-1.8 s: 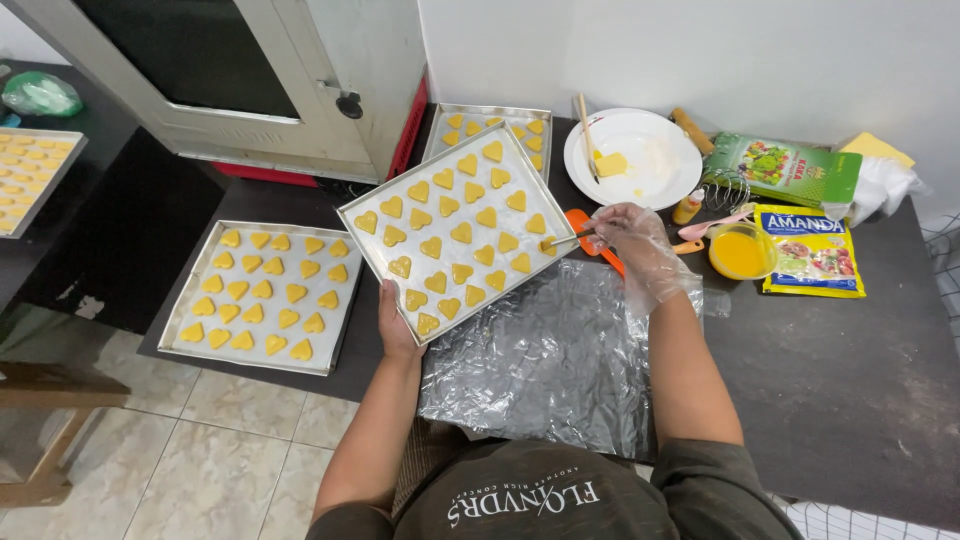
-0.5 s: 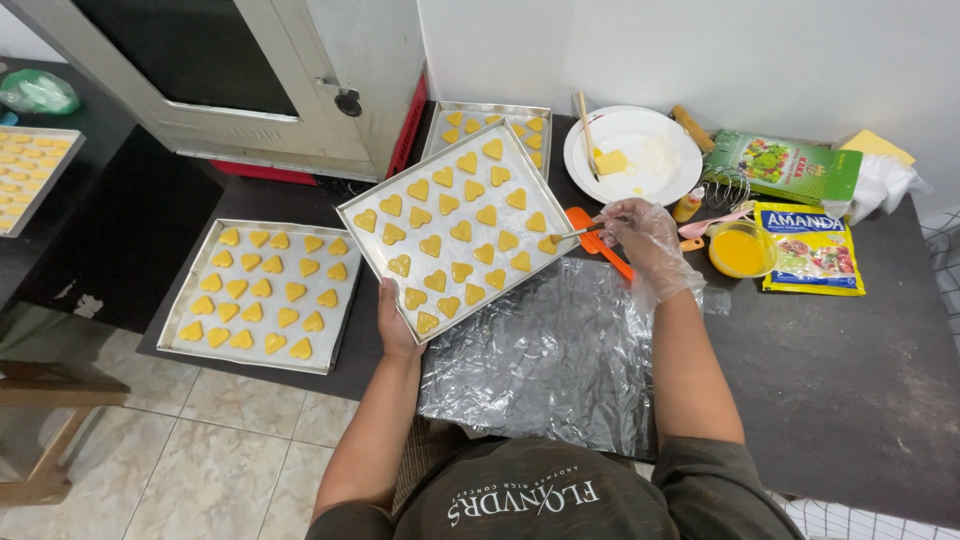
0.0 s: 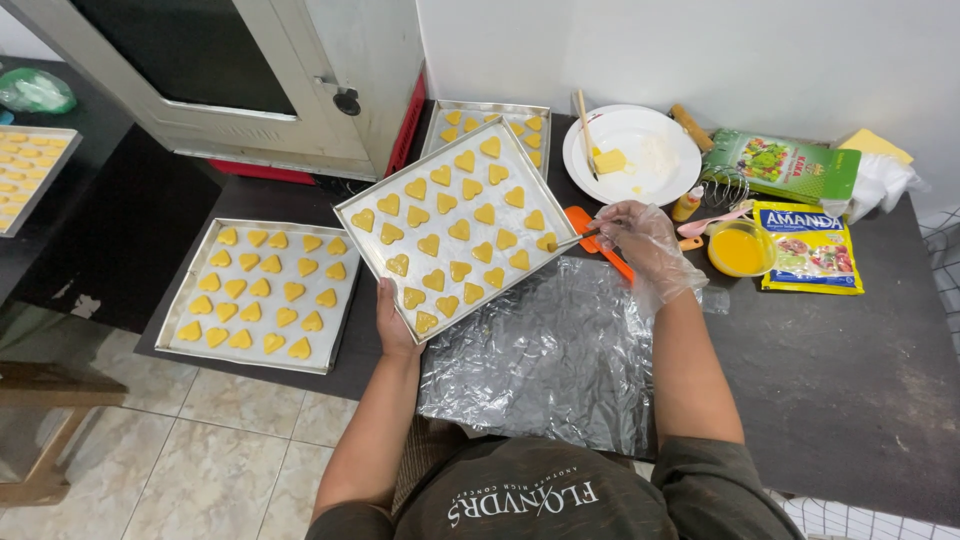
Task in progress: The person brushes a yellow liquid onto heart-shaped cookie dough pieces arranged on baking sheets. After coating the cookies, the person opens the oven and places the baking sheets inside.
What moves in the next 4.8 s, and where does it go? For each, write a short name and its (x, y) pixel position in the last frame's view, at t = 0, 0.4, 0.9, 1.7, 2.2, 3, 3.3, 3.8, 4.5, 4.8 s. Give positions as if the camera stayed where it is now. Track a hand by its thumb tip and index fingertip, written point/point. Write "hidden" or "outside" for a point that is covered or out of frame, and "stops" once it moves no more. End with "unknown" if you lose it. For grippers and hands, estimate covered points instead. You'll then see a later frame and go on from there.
metal baking tray of heart cookies: (456, 229) (454, 229) (455, 230) (464, 233) (477, 240) (515, 179) (503, 162) (482, 163) stops
small pastry brush: (574, 239) (665, 212) (768, 256) (756, 265) stops
left hand: (381, 275)/(394, 250) (382, 274)/(394, 250) (383, 278)/(400, 246) (385, 273)/(400, 249) (381, 268)/(414, 247) (367, 272)/(381, 255) (388, 267)/(407, 252) (408, 265)/(433, 253) stops
right hand: (600, 230)/(602, 216) (700, 208)/(706, 191) (796, 245)/(802, 243) (604, 212)/(593, 207) (565, 221)/(571, 218) (598, 231)/(612, 191) (568, 212)/(585, 177) (547, 205)/(553, 183) (553, 177)/(562, 171) (546, 186)/(557, 176)

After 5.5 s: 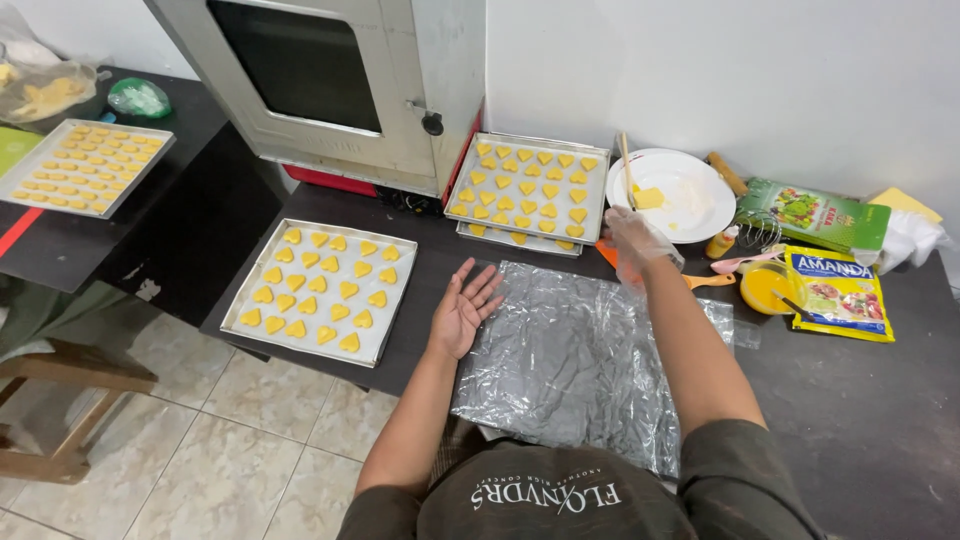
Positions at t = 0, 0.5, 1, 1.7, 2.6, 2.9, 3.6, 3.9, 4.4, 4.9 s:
metal baking tray of heart cookies: (321, 291) (321, 291) (321, 291) (330, 285) (394, 300) (492, 316) (526, 333) stops
left hand: (454, 275)/(472, 258) (252, 345)/(254, 315) (224, 340)/(207, 341) (232, 336)/(227, 332) (270, 375)/(289, 366) (369, 373)/(390, 365) (414, 378)/(433, 384) (404, 263)/(409, 249) (449, 127)/(440, 106) (442, 101)/(424, 90)
right hand: (609, 213)/(614, 208) (625, 191)/(620, 181) (444, 261)/(445, 253) (409, 265)/(414, 257) (469, 293)/(477, 279) (575, 310)/(578, 296) (609, 319)/(607, 314) (617, 296)/(626, 280) (701, 328)/(706, 317) (708, 328)/(711, 319)

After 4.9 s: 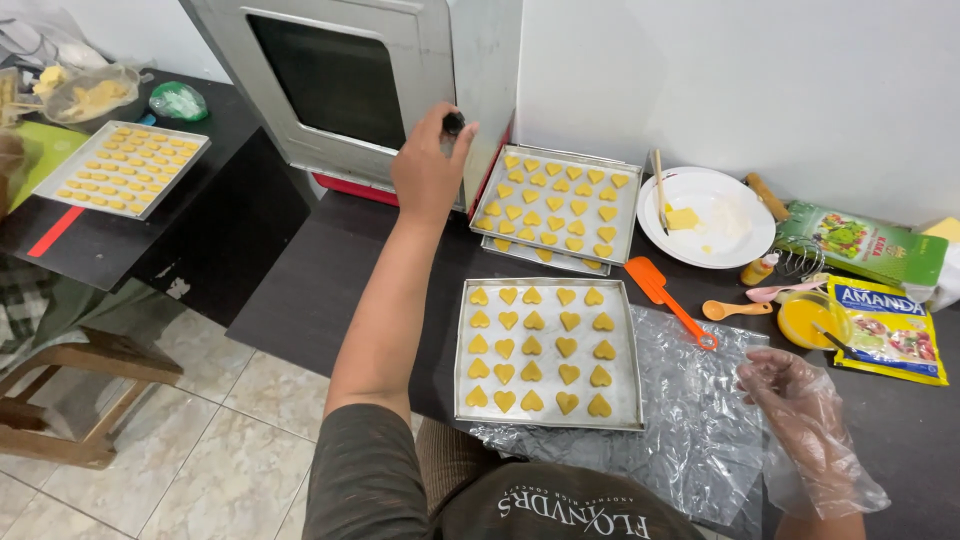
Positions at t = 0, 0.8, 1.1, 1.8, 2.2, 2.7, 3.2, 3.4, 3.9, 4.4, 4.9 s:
oven door with glass window: (339, 87) (260, 134) (209, 148) (120, 159) (111, 160) (110, 164) (106, 162) (100, 162) (103, 167) (114, 166) (120, 166)
metal baking tray of heart cookies: hidden (367, 94) (367, 94) (367, 94) (367, 94) (364, 100) (343, 111) (331, 122) (315, 189) (347, 297) (352, 305)
left hand: (474, 127)/(456, 116) (248, 227)/(256, 213) (143, 245)/(166, 232) outside/(26, 219) outside/(17, 221) outside/(7, 221) outside outside/(1, 224) outside outside/(4, 228) outside/(3, 226)
right hand: (742, 369)/(745, 359) (696, 363)/(696, 350) (623, 327)/(615, 316) (424, 144)/(414, 159) (425, 117)/(416, 139) (406, 138)/(405, 142) (388, 164)/(393, 163) (376, 176)/(383, 178) (384, 254)/(387, 239) (409, 360)/(416, 341) (387, 362)/(382, 358)

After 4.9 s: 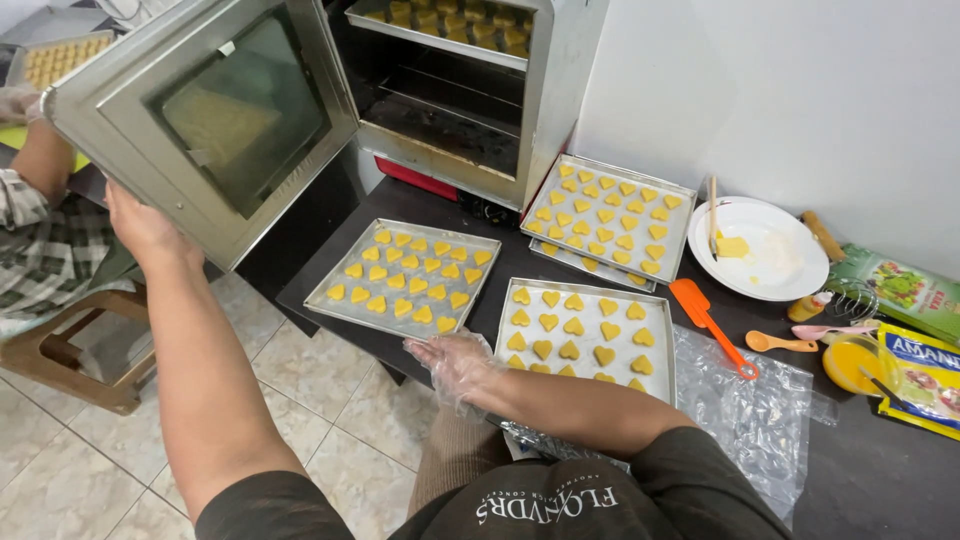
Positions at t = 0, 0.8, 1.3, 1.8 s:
right hand: (430, 339)/(424, 336) (424, 352)/(424, 361) (450, 251)/(451, 249) (505, 51)/(488, 63)

